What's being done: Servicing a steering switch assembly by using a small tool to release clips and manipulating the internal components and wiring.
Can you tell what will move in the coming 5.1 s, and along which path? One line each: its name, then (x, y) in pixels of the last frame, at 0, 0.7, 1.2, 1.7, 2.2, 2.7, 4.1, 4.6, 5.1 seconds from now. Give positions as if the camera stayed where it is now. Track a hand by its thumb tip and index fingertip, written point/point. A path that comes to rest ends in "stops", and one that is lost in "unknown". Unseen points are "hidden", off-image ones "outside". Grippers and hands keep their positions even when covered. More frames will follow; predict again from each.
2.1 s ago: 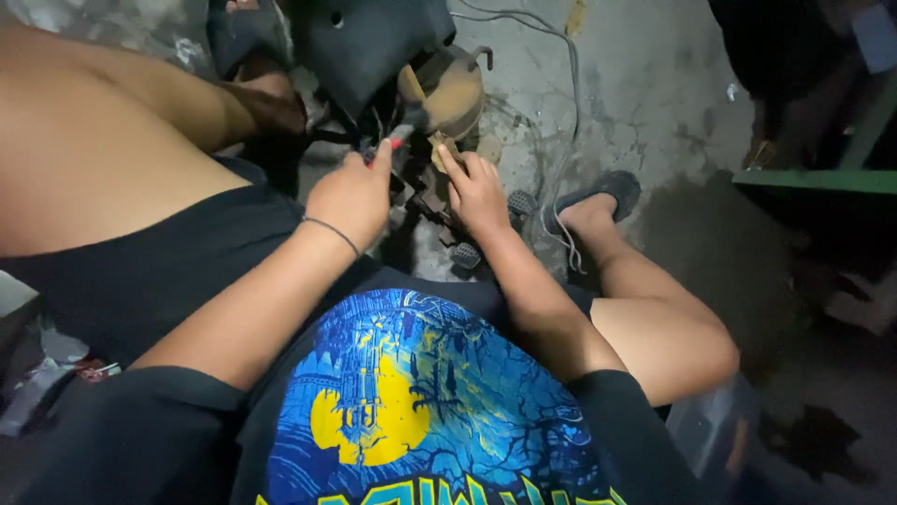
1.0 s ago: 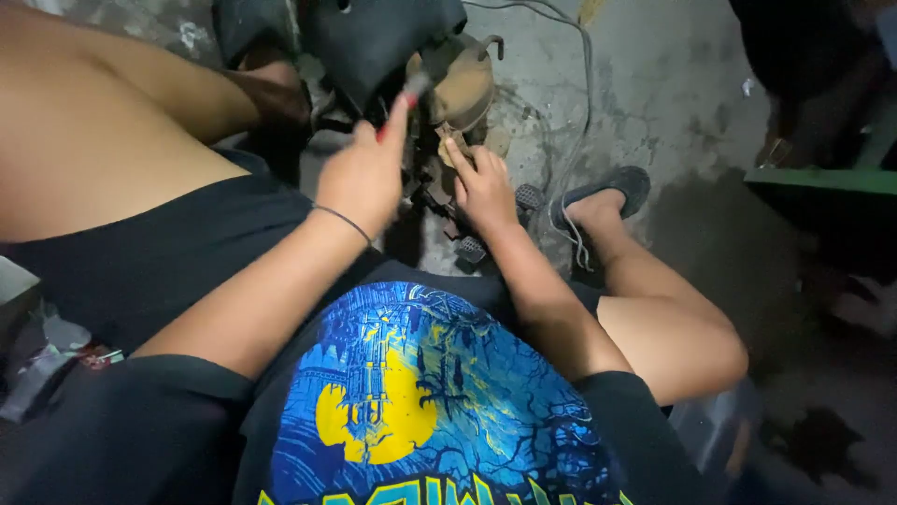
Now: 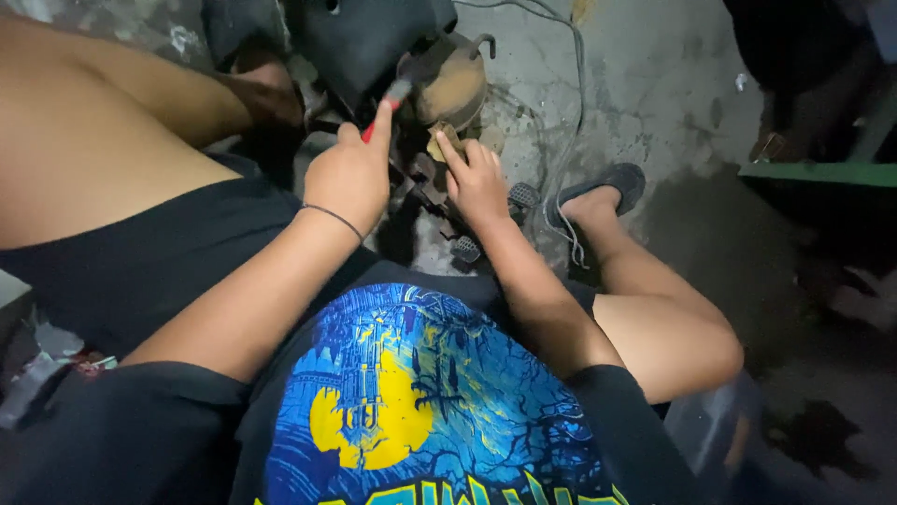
red-handled pliers: (390, 105) (383, 48) (412, 43) (432, 86) (406, 42) (428, 90) (413, 54) (428, 93) (399, 50)
left hand: (372, 163)/(385, 113) (381, 53)/(391, 12) (416, 67)/(410, 63) (422, 95)/(433, 79) (406, 81)/(420, 52) (421, 102)/(427, 85) (422, 67)/(422, 55) (415, 108)/(423, 90) (408, 69)/(419, 50)

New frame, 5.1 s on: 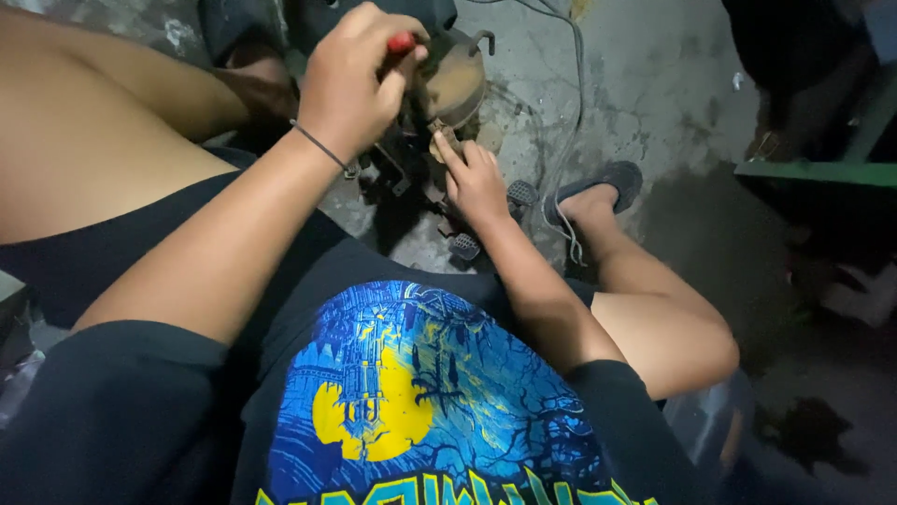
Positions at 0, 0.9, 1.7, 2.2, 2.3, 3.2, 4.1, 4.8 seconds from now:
red-handled pliers: (402, 46) (418, 70) (390, 29) (423, 87) (427, 84) (440, 101) (438, 94) (429, 79)
left hand: (411, 66)/(423, 46) (411, 83)/(426, 62) (405, 48)/(414, 36) (417, 93)/(432, 85) (422, 91)/(437, 83) (419, 103)/(447, 78) (426, 103)/(436, 81) (423, 90)/(433, 64)

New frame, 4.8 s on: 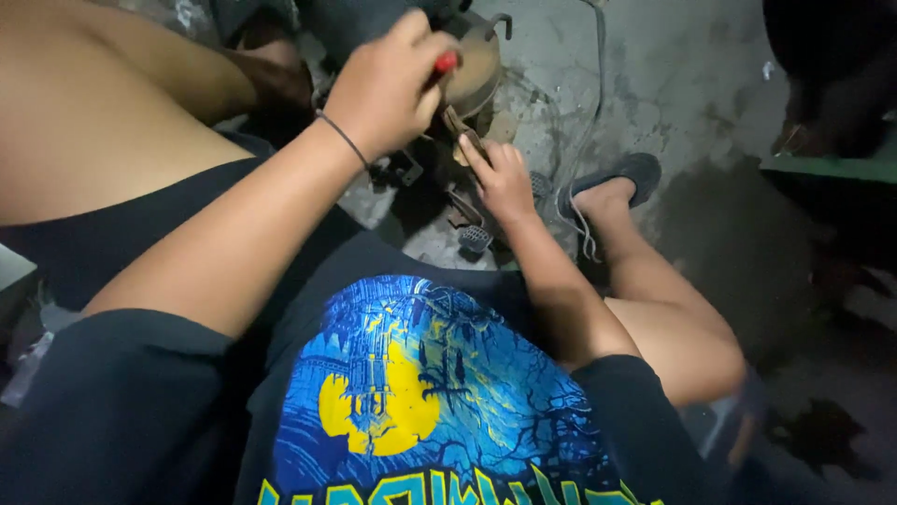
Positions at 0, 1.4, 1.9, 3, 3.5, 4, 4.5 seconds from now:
red-handled pliers: (444, 65) (441, 77) (428, 49) (444, 73) (411, 24) (412, 73) (413, 115)
left hand: (437, 76)/(449, 48) (435, 79)/(457, 56) (435, 65)/(452, 41) (433, 83)/(444, 68) (421, 50)/(433, 34) unknown
right hand: (484, 165)/(461, 136) (481, 160)/(467, 128) (483, 163)/(466, 130) (471, 148)/(454, 117) (469, 149)/(454, 119) stops

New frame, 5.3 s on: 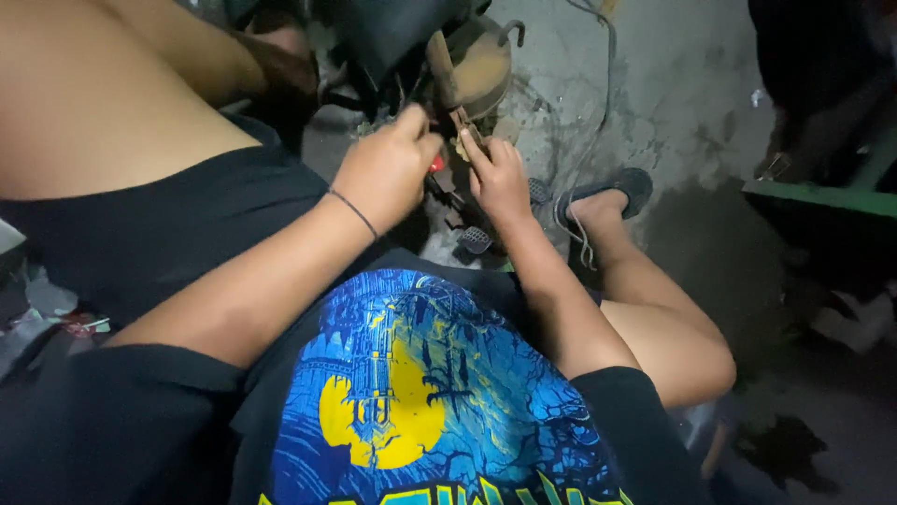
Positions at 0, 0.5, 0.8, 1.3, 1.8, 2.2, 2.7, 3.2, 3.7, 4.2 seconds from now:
red-handled pliers: (432, 154) (434, 113) (429, 147) (403, 75) (390, 104) (397, 95) (395, 97) (381, 112) (406, 100) (405, 95)
left hand: (427, 158)/(426, 150) (432, 153)/(439, 135) (421, 156)/(435, 146) (410, 80)/(409, 68) (395, 100)/(387, 103) (400, 96)/(389, 103) (399, 99)/(391, 103) (397, 99)/(390, 99) (405, 96)/(397, 95) (404, 100)/(398, 99)
right hand: (478, 157)/(463, 126) (472, 157)/(461, 123) (473, 153)/(461, 121) (473, 155)/(462, 125) (472, 158)/(462, 126) (472, 158)/(460, 124) (462, 138)/(452, 136) (462, 139)/(457, 145) (459, 126)/(462, 141) (458, 153)/(462, 130)

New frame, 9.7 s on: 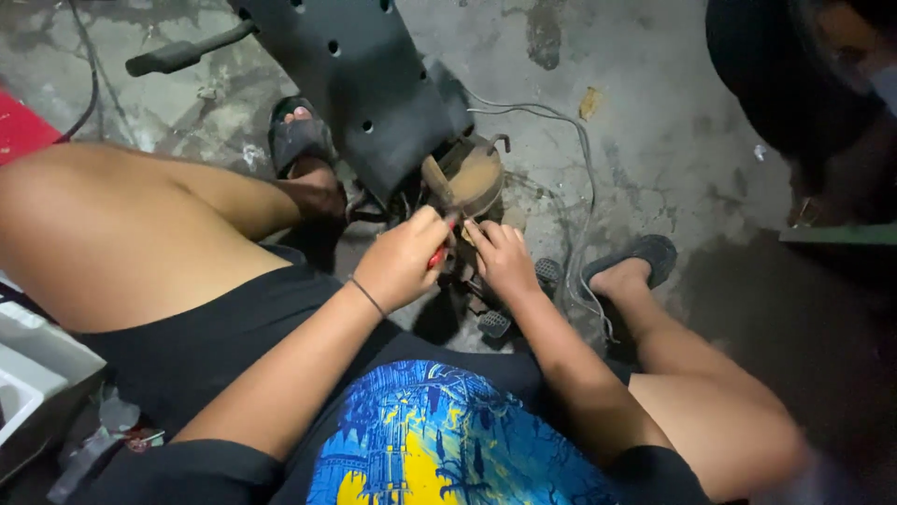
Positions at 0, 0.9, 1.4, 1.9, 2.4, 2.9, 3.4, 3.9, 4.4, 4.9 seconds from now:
red-handled pliers: (444, 238) (433, 227) (436, 217) (438, 206) (436, 204) (429, 196) (432, 199) (432, 229) (427, 190) (427, 223)
left hand: (439, 251)/(439, 244) (430, 242)/(433, 229) (440, 232)/(444, 219) (441, 212)/(449, 199) (424, 211)/(444, 195) (432, 207)/(440, 195) (435, 218)/(440, 205) (426, 247)/(437, 238) (427, 230)/(437, 217) (423, 245)/(432, 235)

